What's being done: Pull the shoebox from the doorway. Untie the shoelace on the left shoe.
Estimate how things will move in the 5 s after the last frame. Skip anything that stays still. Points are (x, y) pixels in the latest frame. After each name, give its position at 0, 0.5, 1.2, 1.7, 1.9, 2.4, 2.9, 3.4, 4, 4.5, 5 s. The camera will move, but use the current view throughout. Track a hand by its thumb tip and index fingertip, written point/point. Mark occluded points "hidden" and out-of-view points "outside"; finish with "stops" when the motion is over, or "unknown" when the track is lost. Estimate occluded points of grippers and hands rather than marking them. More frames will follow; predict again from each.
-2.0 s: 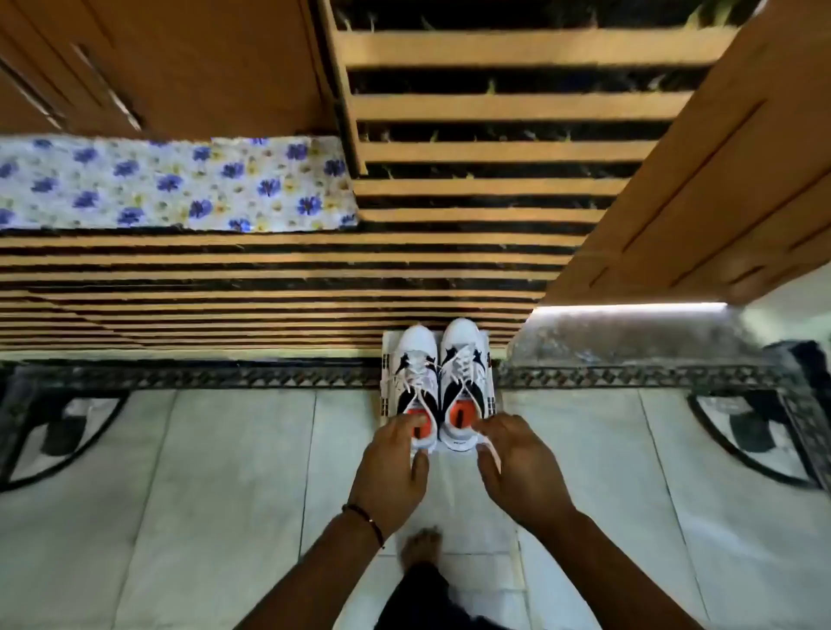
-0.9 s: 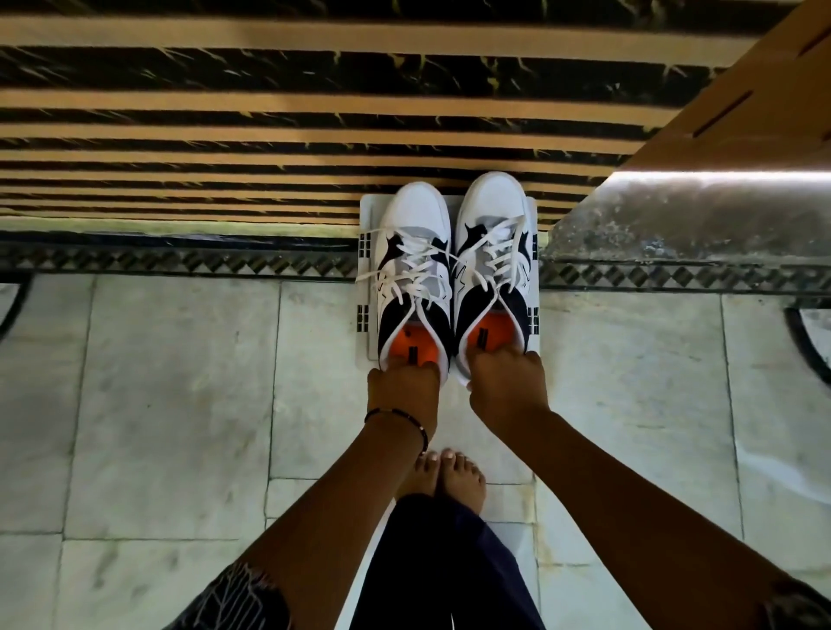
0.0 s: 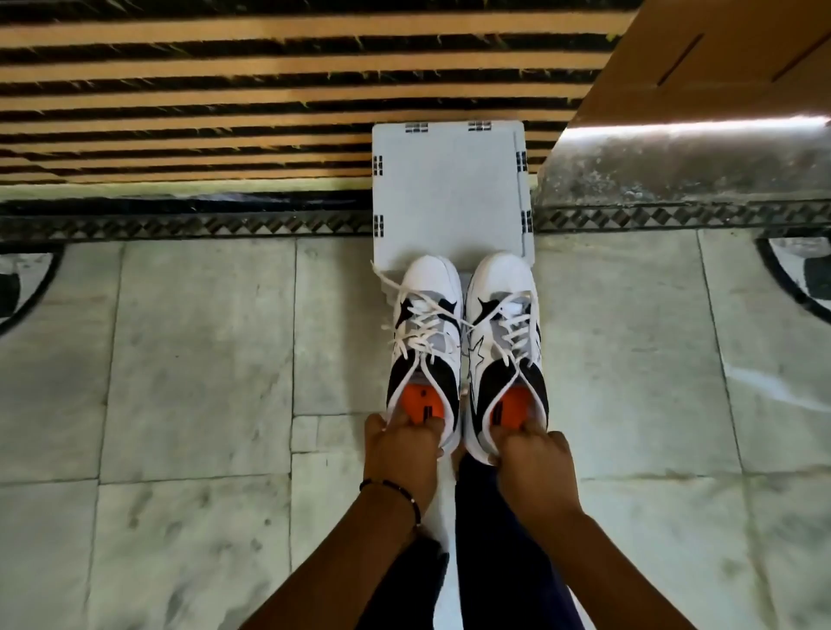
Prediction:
white and black sneaker: (426, 353) (417, 426) (421, 399) (423, 415) (425, 421) (424, 420) (424, 422) (421, 426) (416, 419) stops
white and black sneaker: (505, 355) (473, 425) (465, 394) (467, 405) (467, 413) stops
left hand: (416, 450)/(439, 421) (420, 506)/(428, 474) (432, 458)/(430, 437) (451, 455)/(448, 431) (436, 422)/(423, 403) (424, 419)/(410, 403) (419, 407)/(424, 410) (417, 407)/(428, 401) (402, 409)/(407, 392) (405, 402)/(416, 394) (415, 404)/(412, 391)
right hand: (510, 469)/(498, 451) (468, 507)/(464, 491) (451, 448)/(454, 441) (461, 463)/(469, 454) (450, 419)/(451, 409) (432, 378)/(431, 380) (426, 407)/(427, 404) (425, 405)/(433, 407) (416, 419)/(413, 413) (415, 406)/(417, 416) (417, 400)/(416, 389)

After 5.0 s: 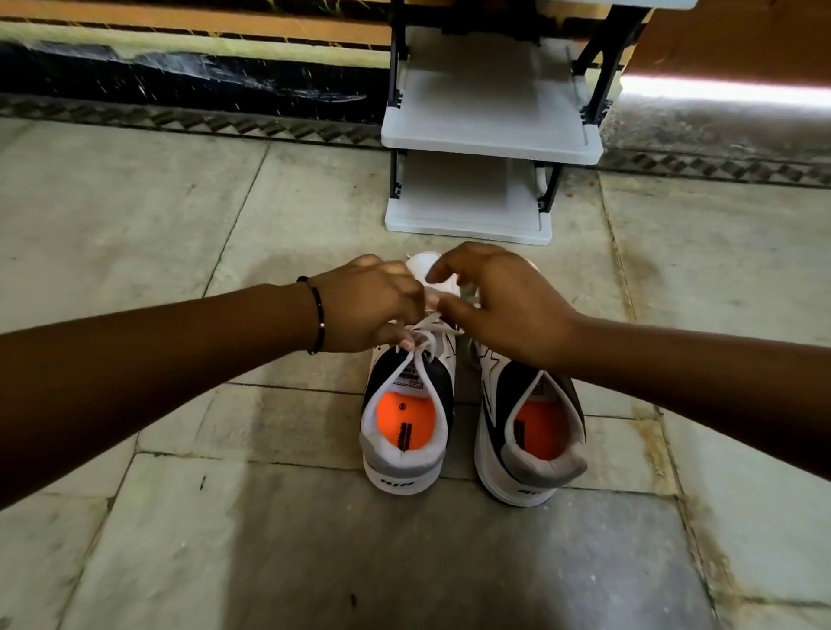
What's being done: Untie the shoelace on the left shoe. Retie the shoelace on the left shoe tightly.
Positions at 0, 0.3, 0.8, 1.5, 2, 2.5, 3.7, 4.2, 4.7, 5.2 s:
white and black sneaker: (410, 374) (411, 372) (415, 372) (422, 362) (422, 363) (419, 363) (427, 360) stops
left hand: (418, 338)/(413, 322) (410, 329)/(389, 349) (417, 363)/(423, 354) (381, 318)/(396, 253) (371, 310)/(390, 261) (392, 322)/(391, 314) (394, 282)/(410, 314) (415, 309)/(437, 301) (430, 321)/(419, 309) (431, 324)/(424, 326)
right hand: (426, 294)/(426, 283) (419, 340)/(433, 361) (423, 348)/(431, 361) (431, 338)/(439, 346) (437, 337)/(443, 344) (443, 315)/(436, 311) (438, 291)/(436, 306) (423, 285)/(411, 292) (428, 316)/(425, 302) (431, 328)/(416, 320)

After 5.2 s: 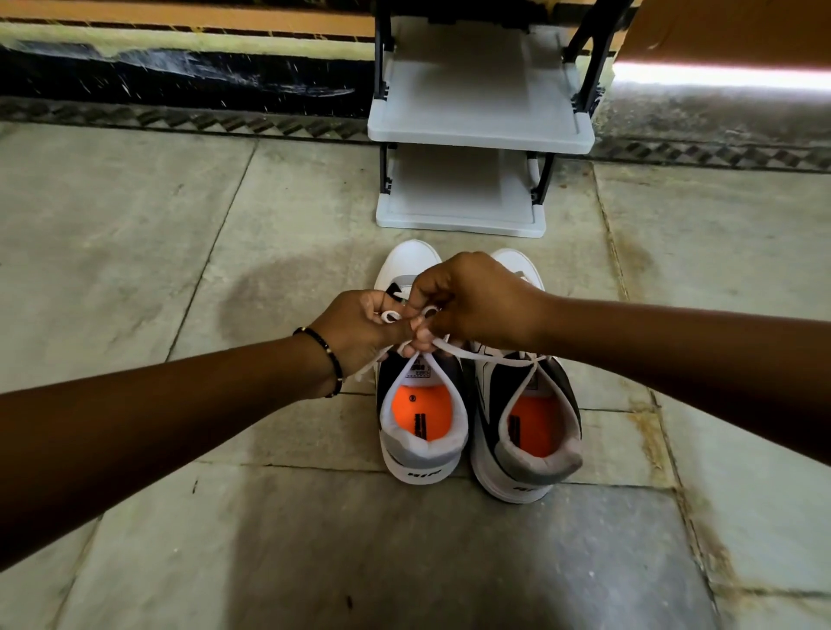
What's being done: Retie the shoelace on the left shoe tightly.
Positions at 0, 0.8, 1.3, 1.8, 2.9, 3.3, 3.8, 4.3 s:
left hand: (421, 321)/(414, 323) (413, 324)/(415, 296) (419, 312)/(427, 308) (421, 315)/(428, 300) (423, 335)/(425, 294) (423, 332)/(429, 304) (413, 320)/(427, 314) (400, 308)/(405, 294)
right hand: (421, 325)/(405, 317) (424, 313)/(413, 314) (431, 309)/(419, 318) (426, 307)/(421, 304) (427, 327)/(421, 318) (421, 333)/(427, 330) (413, 327)/(423, 327) (422, 314)/(422, 311)

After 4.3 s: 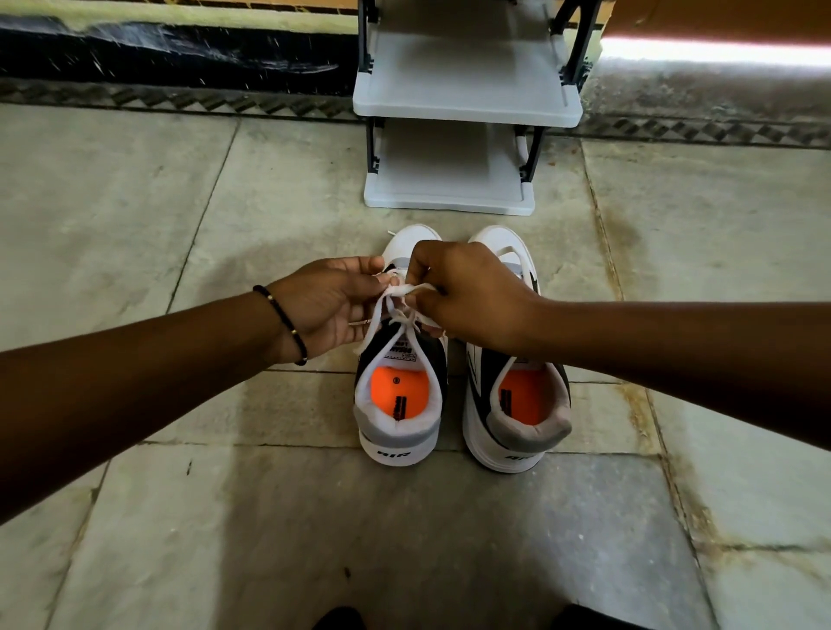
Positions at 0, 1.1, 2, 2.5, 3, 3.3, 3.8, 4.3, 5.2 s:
left hand: (390, 284)/(394, 269) (368, 299)/(376, 300) (362, 291)/(363, 291) (345, 289)/(344, 285) (394, 331)/(412, 317) (349, 307)/(377, 313) (338, 319)/(351, 330) (417, 329)/(421, 321) (378, 329)/(385, 313)
right hand: (412, 289)/(412, 286) (398, 331)/(365, 299) (472, 346)/(466, 359) (461, 353)/(459, 362) (410, 360)/(429, 334) (440, 343)/(435, 332) (443, 346)/(437, 340) (405, 342)/(448, 356) (436, 341)/(446, 321)

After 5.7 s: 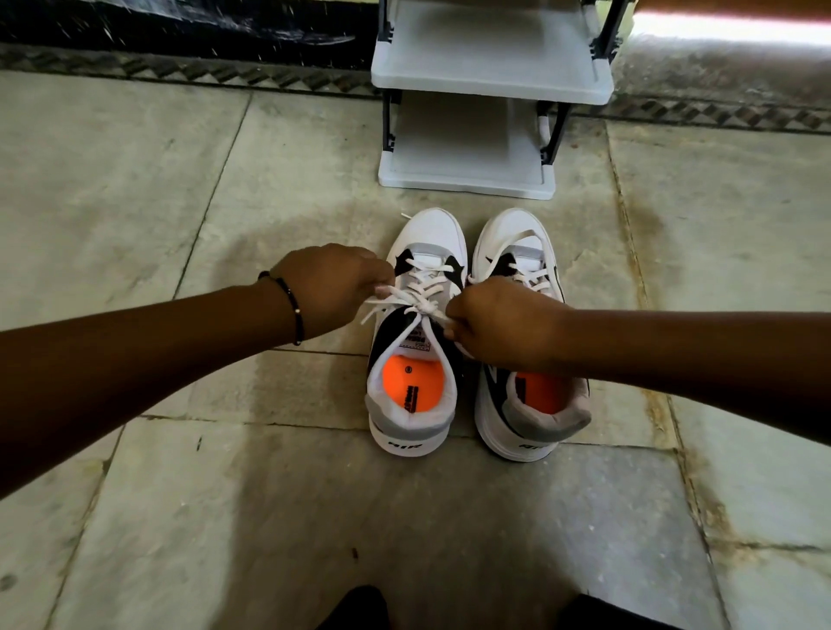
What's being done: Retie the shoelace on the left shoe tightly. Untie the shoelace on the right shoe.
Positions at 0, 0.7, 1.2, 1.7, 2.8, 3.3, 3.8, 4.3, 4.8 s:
white and black sneaker: (417, 333) (420, 332) (436, 327) stops
white and black sneaker: (526, 336) (526, 336) (536, 336) (538, 335) (558, 340) (583, 349) (588, 348) (575, 350) (545, 353)
left hand: (381, 278)/(387, 287) (361, 275)/(365, 263) (504, 287)/(481, 288) (546, 302)/(523, 289) (554, 336)/(575, 304) (593, 261)/(570, 275) (593, 300)/(574, 316) (547, 222)/(582, 239) (403, 229)/(415, 244)
right hand: (445, 328)/(471, 339) (472, 300)/(463, 280) (543, 317)/(555, 315) (589, 267)/(569, 296) (584, 269)/(564, 298) (632, 235)/(591, 278) (621, 238)/(574, 261) (650, 220)/(608, 244) (632, 308)/(638, 359)

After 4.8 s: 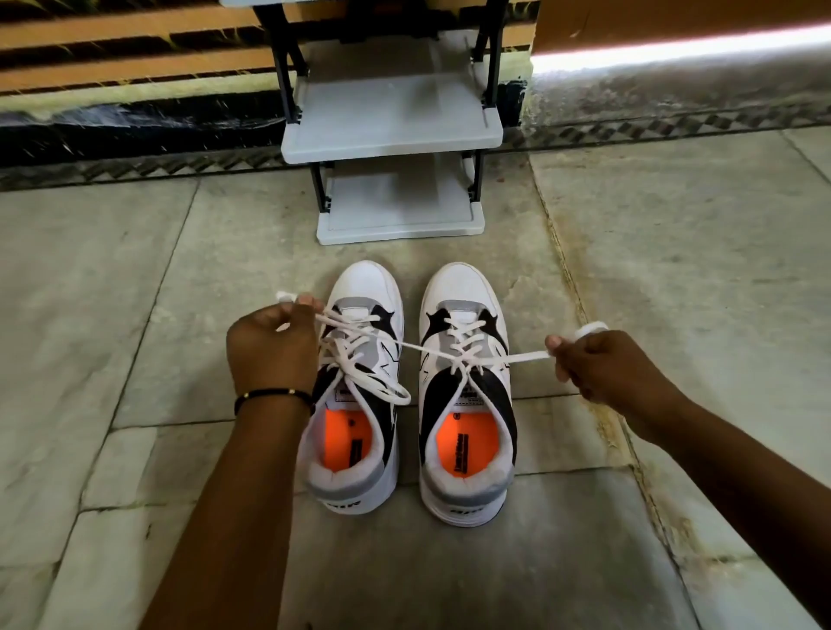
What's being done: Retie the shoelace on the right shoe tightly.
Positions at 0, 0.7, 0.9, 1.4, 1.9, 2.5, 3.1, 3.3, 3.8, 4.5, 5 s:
left hand: (308, 292)/(324, 303) (428, 355)/(442, 365) (424, 358)/(427, 374) (420, 360)/(429, 372) (436, 315)/(443, 365) (454, 344)/(463, 314) (444, 347)/(464, 340) (464, 359)/(457, 339) (459, 343)/(458, 350) (450, 336)/(428, 297) (461, 351)/(479, 288)
right hand: (547, 331)/(559, 381) (486, 368)/(495, 375) (501, 366)/(506, 370) (508, 366)/(515, 371) (502, 347)/(495, 367) (470, 336)/(445, 325) (472, 343)/(470, 327) (470, 349)/(467, 341) (469, 345)/(466, 349) (476, 355)/(459, 356) (467, 356)/(468, 353)

